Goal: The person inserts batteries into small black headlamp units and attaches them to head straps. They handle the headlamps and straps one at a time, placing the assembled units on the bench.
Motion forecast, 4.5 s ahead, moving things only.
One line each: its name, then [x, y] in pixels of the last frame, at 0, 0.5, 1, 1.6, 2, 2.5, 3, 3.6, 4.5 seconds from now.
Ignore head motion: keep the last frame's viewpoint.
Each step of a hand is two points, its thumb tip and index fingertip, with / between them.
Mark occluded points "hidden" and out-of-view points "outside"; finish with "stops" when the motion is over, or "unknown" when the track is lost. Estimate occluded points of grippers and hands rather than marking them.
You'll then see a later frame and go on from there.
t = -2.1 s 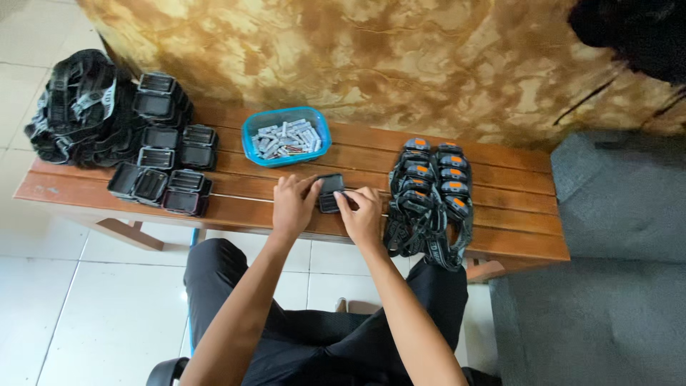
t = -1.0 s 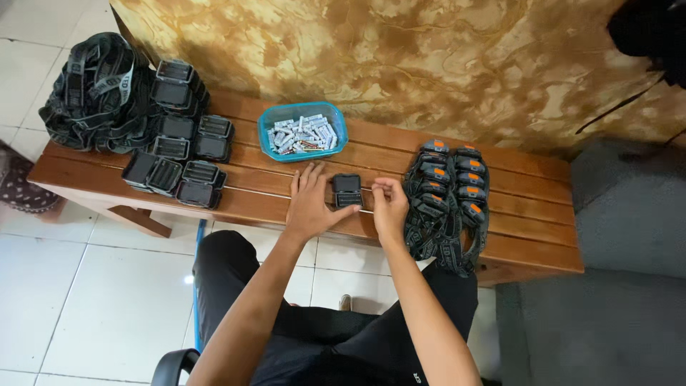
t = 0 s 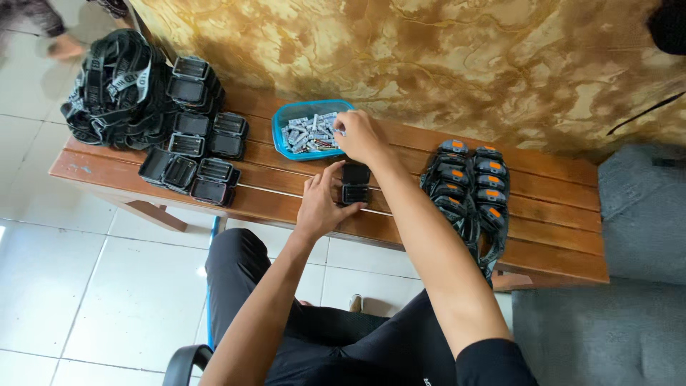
small black headlamp unit: [355, 183] [353, 188] [355, 184] [358, 185] [355, 187] [362, 189] [368, 191] [367, 189] [360, 192]
small white battery: hidden hidden [379, 163] [382, 191] [377, 193] [365, 197] [371, 194] [366, 193] [364, 192]
left hand: [363, 210]/[342, 161] [363, 211]/[342, 163] [363, 210]/[343, 162] [357, 210]/[356, 177] [344, 193]/[339, 160] [361, 211]/[358, 174] [360, 216]/[364, 176] [359, 213]/[361, 173] [361, 216]/[358, 176]
right hand: [338, 134]/[337, 130] [323, 134]/[320, 127] [385, 158]/[388, 151] [386, 189]/[391, 181] [380, 191]/[385, 184] [368, 196]/[373, 191] [373, 195]/[375, 189] [369, 196]/[367, 190] [370, 176]/[369, 170]

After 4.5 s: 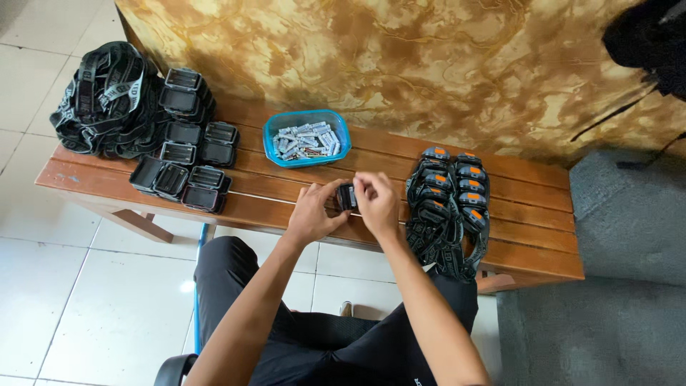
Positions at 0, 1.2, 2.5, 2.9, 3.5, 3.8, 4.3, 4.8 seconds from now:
small black headlamp unit: [348, 196] [354, 195] [354, 193] [358, 203] [354, 207] [354, 205] [356, 201] [361, 191]
small white battery: hidden [358, 155] [380, 216] [355, 211] [352, 206] [351, 204] [348, 203] [353, 199]
left hand: [350, 219]/[346, 181] [351, 217]/[344, 179] [353, 215]/[339, 185] [352, 227]/[348, 195] stops
right hand: [358, 181]/[356, 174] [357, 159]/[360, 143] [375, 217]/[379, 213] [354, 215]/[354, 211] [352, 215]/[351, 202] [351, 215]/[361, 206] [363, 206]/[368, 216] [355, 207]/[358, 201]

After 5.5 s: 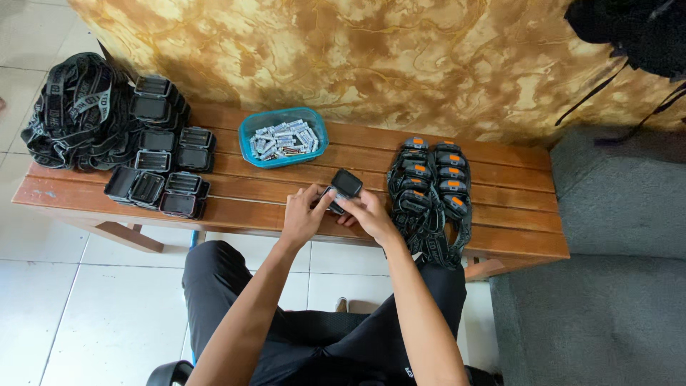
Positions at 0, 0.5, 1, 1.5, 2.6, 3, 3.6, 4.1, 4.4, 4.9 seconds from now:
small black headlamp unit: [342, 191] [342, 196] [361, 184] [363, 182] [340, 191] [339, 191] [332, 184] [330, 186] [328, 187] [334, 190]
small white battery: [339, 198] [338, 202] [355, 187] [357, 186] hidden hidden [335, 189] [333, 189] [332, 189] [338, 193]
small white battery: [336, 202] [336, 206] [352, 190] [354, 189] hidden hidden [337, 193] [336, 193] [334, 192] [341, 196]
small white battery: hidden hidden hidden hidden [342, 195] [343, 198] [356, 191] [351, 202] stops
left hand: [335, 193]/[328, 201] [332, 194]/[330, 203] [305, 170]/[307, 173] [258, 144]/[254, 144] [342, 201]/[343, 194] [345, 206]/[342, 194] [330, 195]/[334, 183] [334, 197]/[310, 168] [334, 196]/[326, 178] [336, 200]/[327, 181]
right hand: [338, 200]/[339, 197] [343, 200]/[341, 198] [355, 190]/[355, 186] [365, 182]/[360, 185] [347, 191]/[351, 186] [348, 194]/[351, 195] [366, 189]/[363, 184] [351, 197]/[348, 192] [340, 209]/[342, 194] [339, 208]/[344, 190]

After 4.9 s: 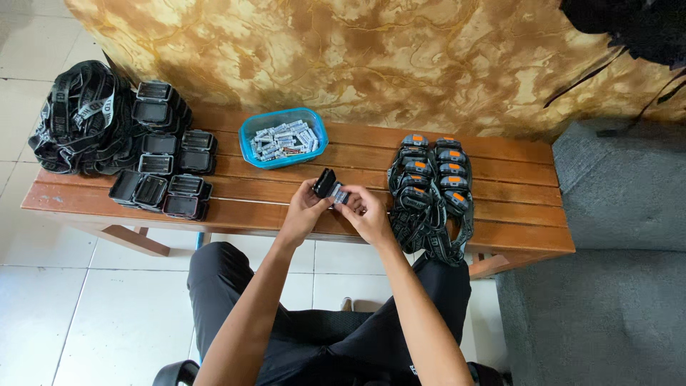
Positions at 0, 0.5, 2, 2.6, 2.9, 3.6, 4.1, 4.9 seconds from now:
right hand: [338, 207]/[343, 189] [335, 211]/[344, 187] [345, 195]/[351, 188] [351, 194]/[352, 188] [346, 201]/[347, 186] stops

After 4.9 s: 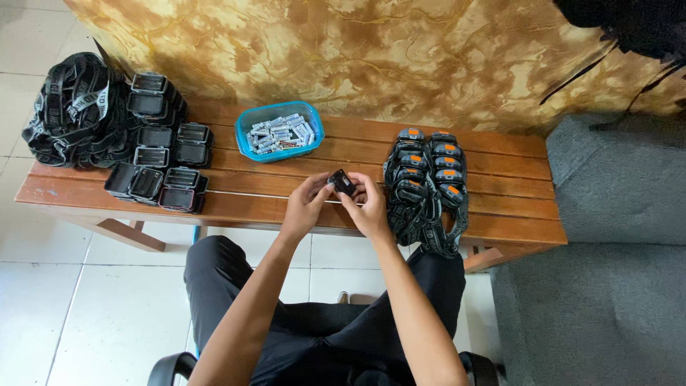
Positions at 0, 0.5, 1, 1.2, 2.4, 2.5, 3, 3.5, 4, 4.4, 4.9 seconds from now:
black head strap with lettering: hidden hidden [63, 122] [57, 108] [305, 175] [309, 185] [309, 207] [347, 245] [342, 260] stops
left hand: [331, 186]/[329, 170] [132, 108]/[134, 112] [90, 143]/[83, 131] [67, 107]/[57, 107] [295, 160]/[283, 138] [298, 173]/[285, 150] [288, 209]/[270, 190] [337, 236]/[343, 221] [340, 254]/[335, 251] [339, 250]/[337, 260] [336, 242]/[335, 260]
right hand: [338, 194]/[351, 174] [338, 194]/[346, 179] [341, 192]/[348, 180] [341, 192]/[349, 179] [344, 194]/[355, 179] [353, 201]/[357, 192] [335, 228]/[338, 209] [332, 248]/[336, 222] [339, 272]/[344, 246] stops

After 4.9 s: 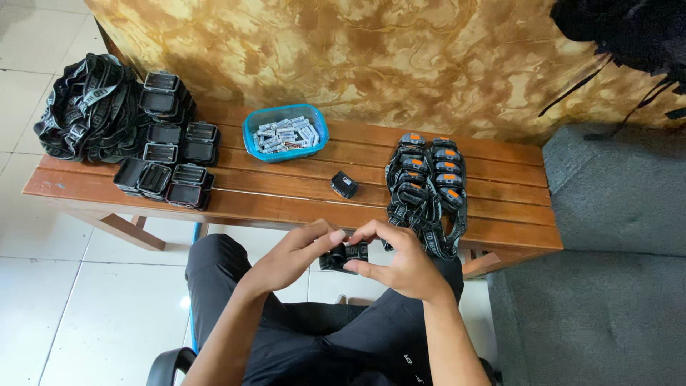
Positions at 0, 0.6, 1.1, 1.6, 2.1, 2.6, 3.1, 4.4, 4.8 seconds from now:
black head strap with lettering: [343, 256] [352, 251] [346, 254] [345, 240] [365, 240] [353, 232] [370, 233] [361, 229] [361, 228]
left hand: [339, 235]/[337, 253] [347, 246]/[342, 242] [344, 244]/[340, 236] [304, 217]/[310, 226] [361, 262]/[356, 253] [311, 238]/[314, 217] [350, 235]/[355, 223] [352, 229]/[351, 220] [350, 216]/[351, 229]
right hand: [346, 266]/[349, 241] [347, 263]/[350, 237] [354, 257]/[357, 231] [372, 247]/[376, 224] [388, 237]/[396, 215] [391, 239]/[392, 218] [359, 241]/[354, 219] [362, 235]/[359, 215] [359, 233]/[359, 209]

